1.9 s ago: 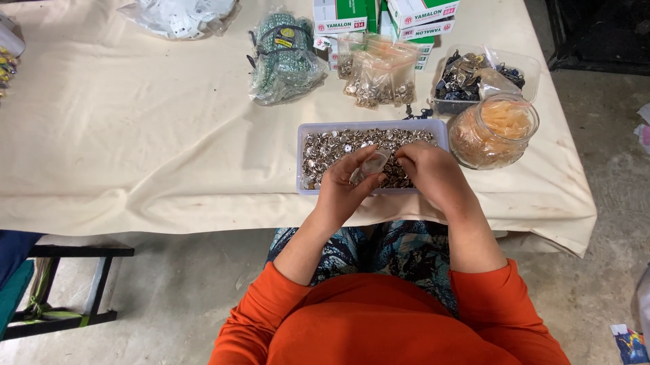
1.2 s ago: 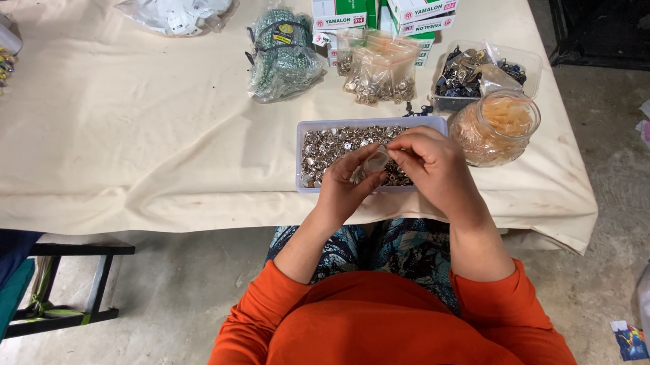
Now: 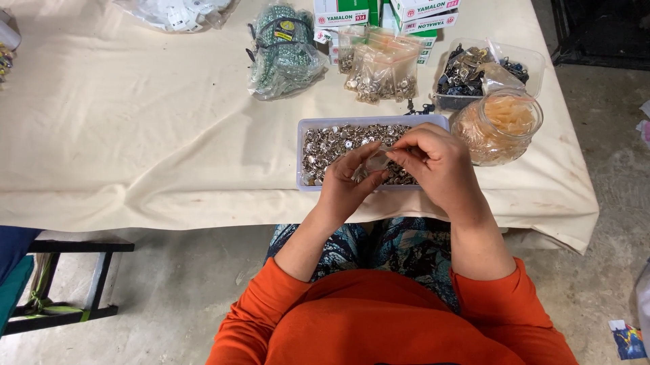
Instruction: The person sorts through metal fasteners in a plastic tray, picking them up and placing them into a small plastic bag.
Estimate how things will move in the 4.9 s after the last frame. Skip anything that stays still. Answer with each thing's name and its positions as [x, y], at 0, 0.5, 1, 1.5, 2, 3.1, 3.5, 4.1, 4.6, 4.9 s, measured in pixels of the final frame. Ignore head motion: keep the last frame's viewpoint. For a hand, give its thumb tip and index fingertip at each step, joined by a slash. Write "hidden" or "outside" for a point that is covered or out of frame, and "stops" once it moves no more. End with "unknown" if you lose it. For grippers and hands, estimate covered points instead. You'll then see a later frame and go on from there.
small clear zip bag of metal fasteners: [373, 162] [373, 161] [375, 160] [373, 161] [374, 161] [384, 164] [416, 87] [333, 55] [326, 48] [333, 52]
left hand: [392, 175]/[381, 145] [388, 173]/[378, 144] [390, 174]/[380, 142] [390, 174]/[380, 142] [389, 174]/[379, 143] [392, 180]/[398, 165] [399, 219]/[415, 204] [388, 213]/[403, 200] [384, 211]/[398, 200] [384, 211]/[398, 201]
right hand: [388, 149]/[394, 148] [392, 167]/[392, 158] [403, 138]/[401, 134] [401, 144]/[395, 139] [403, 142]/[399, 135] [396, 163]/[399, 159] [436, 87]/[435, 80] [345, 48]/[343, 48] [332, 54]/[346, 33] [442, 80]/[440, 59]

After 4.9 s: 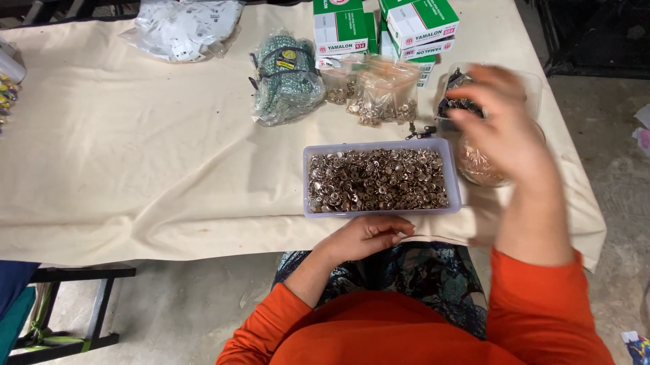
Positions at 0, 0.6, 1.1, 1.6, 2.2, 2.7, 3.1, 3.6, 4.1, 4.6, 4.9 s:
small clear zip bag: hidden hidden [546, 119] [449, 174] [404, 172] [405, 195] [401, 205] [399, 224] [398, 244] [386, 252] [390, 254]
left hand: [399, 239]/[412, 229] [404, 241]/[417, 230] [404, 240]/[416, 230] [418, 211]/[425, 184] [382, 168]/[394, 167] [405, 191]/[396, 186] [403, 203]/[395, 201] [411, 209]/[411, 204] [417, 220]/[427, 211] [403, 223]/[416, 218] [409, 260]/[423, 227]
right hand: [452, 113]/[449, 93] [509, 141]/[503, 131] [568, 121]/[575, 117] [483, 180]/[487, 171] [419, 208]/[420, 204] [431, 207]/[425, 193] [413, 205]/[410, 193] [410, 211]/[408, 209] [407, 220]/[404, 217] [403, 236]/[400, 235] [398, 253]/[398, 264]

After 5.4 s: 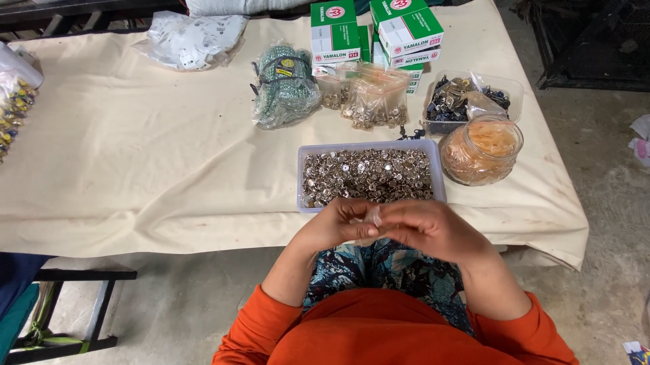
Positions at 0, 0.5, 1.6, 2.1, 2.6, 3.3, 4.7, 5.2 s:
small clear zip bag: [370, 225] [372, 223] [357, 176] [363, 180] [362, 180] [361, 176] [369, 178] [369, 178]
left hand: [379, 236]/[387, 218] [374, 222]/[383, 201] [366, 183]/[358, 158] [373, 187]/[366, 162] [375, 186]/[367, 160] [371, 184]/[364, 160] [379, 186]/[372, 162] [379, 187]/[372, 163]
right hand: [387, 239]/[372, 228] [381, 215]/[370, 212] [398, 163]/[393, 155] [382, 163]/[377, 156] [379, 162]/[375, 156] [385, 174]/[381, 169] [390, 159]/[387, 155] [383, 163]/[379, 158]

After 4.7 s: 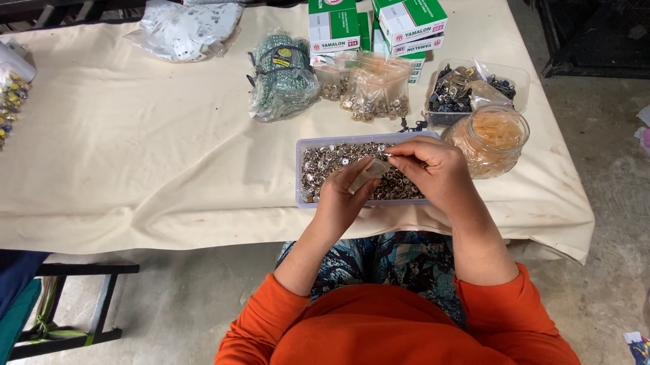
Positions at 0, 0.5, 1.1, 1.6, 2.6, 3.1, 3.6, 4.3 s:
right hand: [391, 155]/[388, 151] [384, 159]/[380, 154] [393, 178]/[393, 171] [403, 158]/[403, 155] [394, 162]/[389, 156] [402, 167]/[395, 157] [399, 163]/[392, 155] [395, 156]/[390, 150]

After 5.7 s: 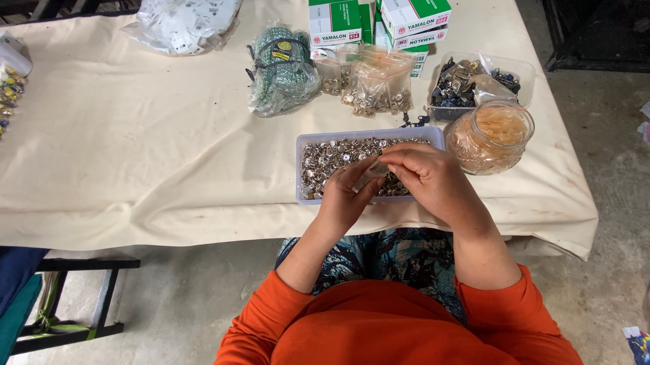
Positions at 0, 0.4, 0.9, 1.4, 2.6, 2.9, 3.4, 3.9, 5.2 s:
small clear zip bag: [372, 173] [366, 166] [370, 168] [374, 170] [371, 167] [349, 164] [366, 166] stops
left hand: [386, 180]/[379, 156] [376, 176]/[369, 151] [381, 178]/[374, 153] [386, 179]/[380, 153] [383, 178]/[377, 152] [341, 155]/[339, 138] [372, 178]/[367, 154] stops
right hand: [392, 163]/[382, 161] [390, 179]/[381, 162] [397, 163]/[394, 150] [406, 155]/[401, 145] [396, 156]/[389, 149] [397, 179]/[394, 168] [402, 150]/[400, 144] [387, 151]/[384, 148] [387, 159]/[376, 157]

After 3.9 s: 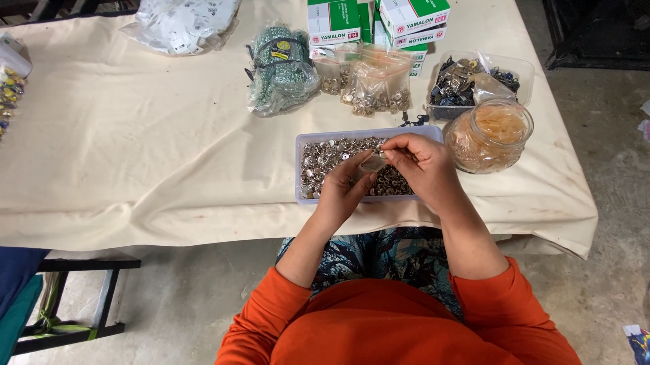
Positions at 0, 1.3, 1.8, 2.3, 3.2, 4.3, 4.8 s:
small clear zip bag: [370, 166] [368, 167] [352, 159] [363, 163] [371, 167] [364, 169] [365, 167]
left hand: [374, 179]/[370, 156] [373, 180]/[368, 157] [360, 168]/[353, 142] [369, 173]/[365, 147] [383, 180]/[379, 152] [378, 180]/[371, 155] [377, 180]/[370, 153]
right hand: [386, 149]/[383, 147] [387, 158]/[376, 156] [386, 170]/[377, 151] [391, 156]/[387, 156] [383, 156]/[376, 148] [384, 184]/[383, 171] [395, 151]/[393, 147]

